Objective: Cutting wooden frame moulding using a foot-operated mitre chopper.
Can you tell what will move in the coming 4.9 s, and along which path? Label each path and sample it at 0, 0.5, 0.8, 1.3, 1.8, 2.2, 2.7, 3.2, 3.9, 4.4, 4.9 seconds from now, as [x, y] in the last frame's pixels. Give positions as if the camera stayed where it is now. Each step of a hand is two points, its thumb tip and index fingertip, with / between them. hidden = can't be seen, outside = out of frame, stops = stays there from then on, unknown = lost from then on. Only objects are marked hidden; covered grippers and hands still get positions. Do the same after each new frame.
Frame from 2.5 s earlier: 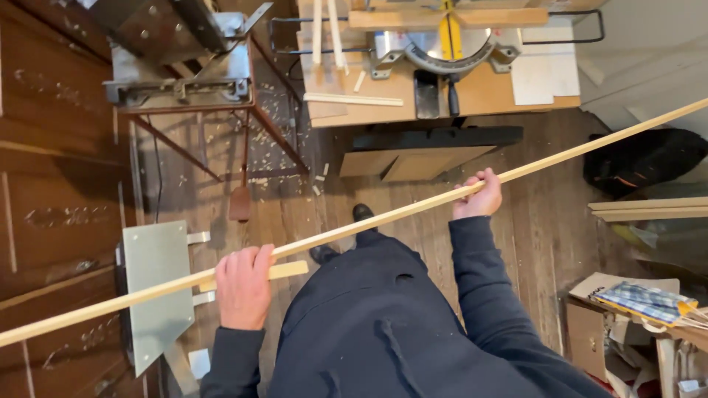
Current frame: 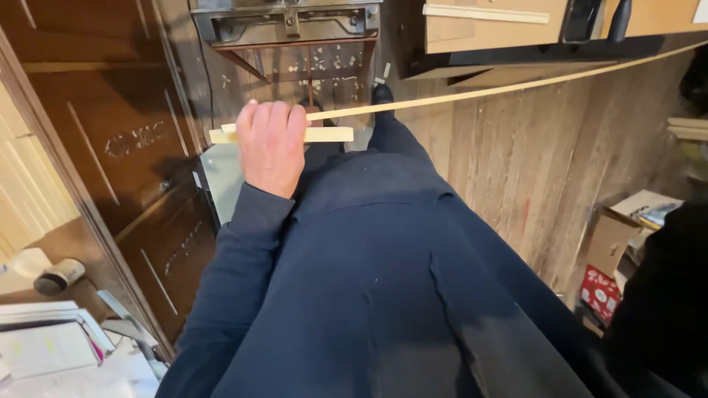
long wooden moulding strip: [470, 94] [488, 90] [520, 68] [536, 69] [539, 71] [535, 71] [550, 73] [551, 66] [534, 68] stops
short wooden moulding piece: [282, 135] [287, 147] [304, 139] [320, 155] [330, 161] [330, 160] [336, 155] [321, 130] [282, 139] [294, 148] [295, 150]
left hand: [308, 125]/[302, 113] [297, 135]/[301, 128] [317, 129]/[324, 116] [329, 148]/[336, 126] [337, 157]/[345, 133] [338, 152]/[344, 129] [337, 151]/[343, 142] [343, 131]/[336, 105] [311, 141]/[306, 139] [318, 147]/[314, 149] [319, 150]/[313, 152]

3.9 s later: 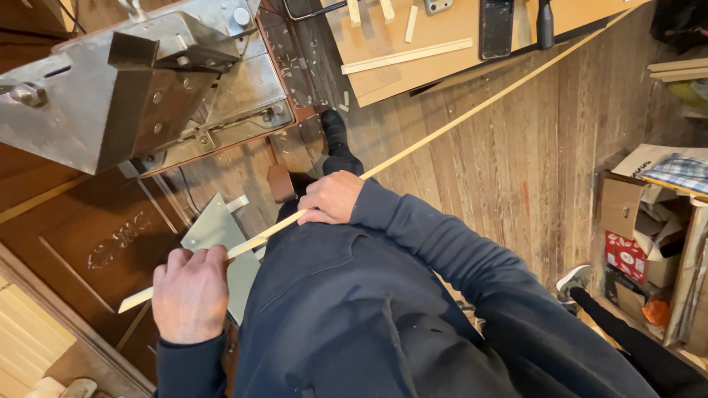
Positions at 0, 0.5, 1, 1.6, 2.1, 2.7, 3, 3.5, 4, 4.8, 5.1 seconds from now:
long wooden moulding strip: [431, 137] [434, 136] [436, 137] [435, 138] [436, 138] [437, 137] [435, 139] [436, 139] [429, 141] [392, 190] [398, 187]
short wooden moulding piece: [195, 272] [218, 263] [220, 264] [221, 266] [223, 266] [224, 267] [225, 267] [225, 266] [217, 260] [228, 242] [242, 221]
left hand: [225, 263]/[221, 261] [243, 254]/[239, 256] [245, 256]/[239, 259] [246, 256]/[239, 259] [248, 255]/[241, 258] [254, 256]/[241, 261] [254, 256]/[242, 261] [255, 256]/[242, 260] [226, 267]/[200, 277] [202, 265]/[173, 266] [200, 262]/[184, 261]
right hand: [302, 223]/[306, 214] [307, 235]/[291, 212] [272, 248]/[275, 235] [273, 246]/[279, 234] [275, 246]/[278, 235] [279, 244]/[279, 235] [280, 245]/[280, 236] [282, 245]/[280, 236] [282, 233]/[277, 225] [275, 224]/[274, 217] [282, 210]/[277, 200]

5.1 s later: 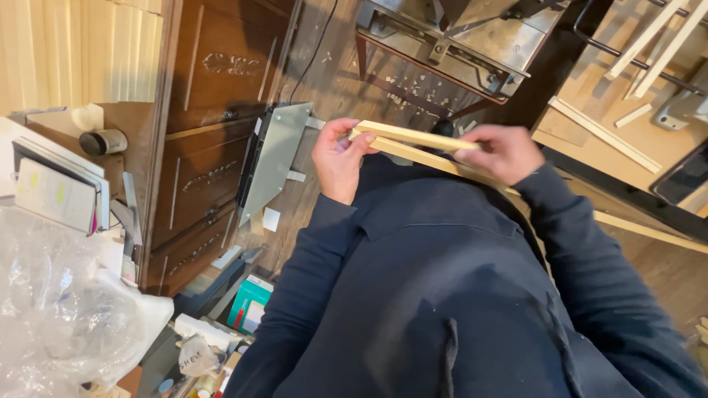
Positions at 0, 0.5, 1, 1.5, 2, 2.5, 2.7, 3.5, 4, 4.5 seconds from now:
long wooden moulding strip: [603, 218] [605, 214] [641, 216] [646, 212] [607, 204] [518, 204] [457, 162] [515, 39] [546, 29] outside
short wooden moulding piece: [418, 136] [448, 128] [411, 146] [418, 156] [419, 154] [276, 108] [255, 75] outside outside outside
left hand: [368, 134]/[356, 122] [381, 138]/[376, 124] [391, 150]/[393, 135] [397, 152]/[394, 148] [413, 155]/[408, 157] [258, 105]/[263, 103] [238, 70]/[253, 67] outside outside outside
right hand: [460, 156]/[459, 146] [456, 138]/[455, 126] [417, 152]/[413, 141] [446, 171]/[452, 170] [457, 181]/[458, 170] [447, 189]/[452, 190] [476, 178]/[475, 176] [567, 84]/[572, 93] [526, 70]/[535, 68] outside

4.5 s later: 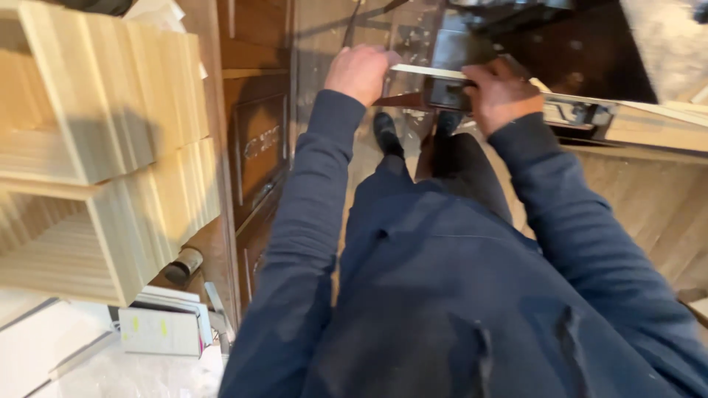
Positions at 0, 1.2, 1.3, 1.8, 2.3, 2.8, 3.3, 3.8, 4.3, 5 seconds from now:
long wooden moulding strip: [542, 88] [538, 104] [539, 105] [542, 110] [554, 110] [681, 98] [656, 96] [665, 94] [679, 96] [655, 92]
short wooden moulding piece: [415, 69] [412, 68] [412, 68] [410, 70] [444, 80] [458, 75] [470, 157] [462, 122] [461, 61] [462, 47]
left hand: [381, 71]/[393, 60] [376, 65]/[372, 52] [377, 66]/[373, 52] [373, 68]/[371, 55] [430, 71]/[439, 65] [447, 66]/[451, 63] [450, 74]/[458, 70] [452, 72]/[457, 69] [476, 67]/[451, 79] [462, 54]/[454, 57]
right hand: [468, 90]/[467, 73] [460, 82]/[453, 79] [460, 82]/[453, 79] [463, 84]/[457, 79] [468, 85]/[461, 78] [471, 79]/[466, 70] [464, 157]/[469, 145] [464, 125]/[458, 121] [451, 88]/[447, 79] [461, 120]/[475, 74]

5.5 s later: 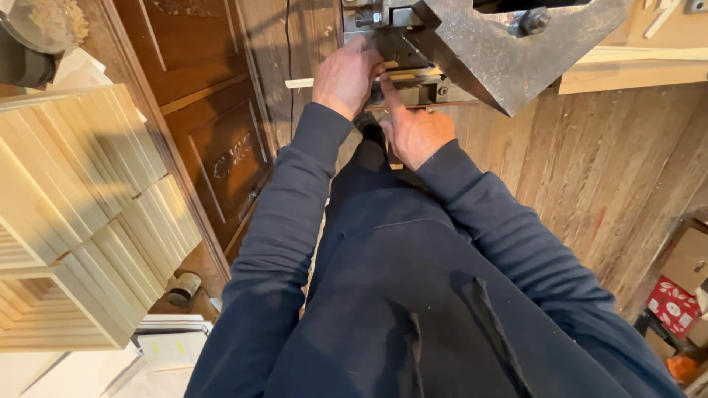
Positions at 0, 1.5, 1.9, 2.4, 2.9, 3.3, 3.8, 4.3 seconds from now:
long wooden moulding strip: [586, 56] [599, 55] [594, 56] [586, 58] [546, 84] [555, 71] [591, 65] [577, 69]
short wooden moulding piece: [385, 66] [393, 76] [387, 74] hidden hidden hidden [392, 74] [396, 77]
small wooden offcut: [660, 20] [660, 20] [660, 20] [660, 20] [662, 5] [604, 98] hidden hidden
left hand: [378, 64]/[377, 63] [369, 77]/[380, 69] [371, 79]/[379, 69] [347, 85]/[356, 76] [337, 89]/[344, 80] [330, 82]/[336, 74] [377, 78]/[383, 69] [378, 79]/[384, 69]
right hand: [383, 125]/[390, 73] [388, 132]/[390, 81] [432, 157]/[431, 141] [570, 111]/[569, 108] [633, 22]/[647, 28] [585, 117]/[596, 107] [507, 65]/[512, 46] [500, 79]/[501, 60]

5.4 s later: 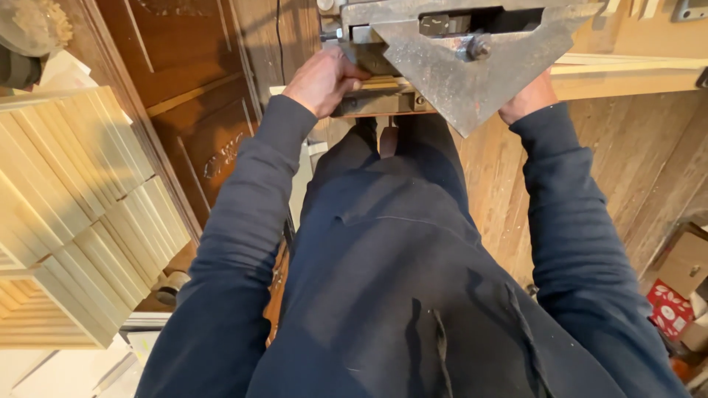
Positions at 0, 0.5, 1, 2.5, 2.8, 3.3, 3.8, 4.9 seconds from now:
long wooden moulding strip: [559, 70] [556, 73] [560, 72] [556, 75] [555, 76] [555, 78] [552, 76] [402, 83]
right hand: [485, 87]/[490, 68] [479, 88]/[481, 73] [488, 84]/[490, 65] [492, 88]/[485, 75] [493, 89]/[484, 79] [493, 88]/[481, 79] [492, 86]/[478, 76] [486, 88]/[488, 67]

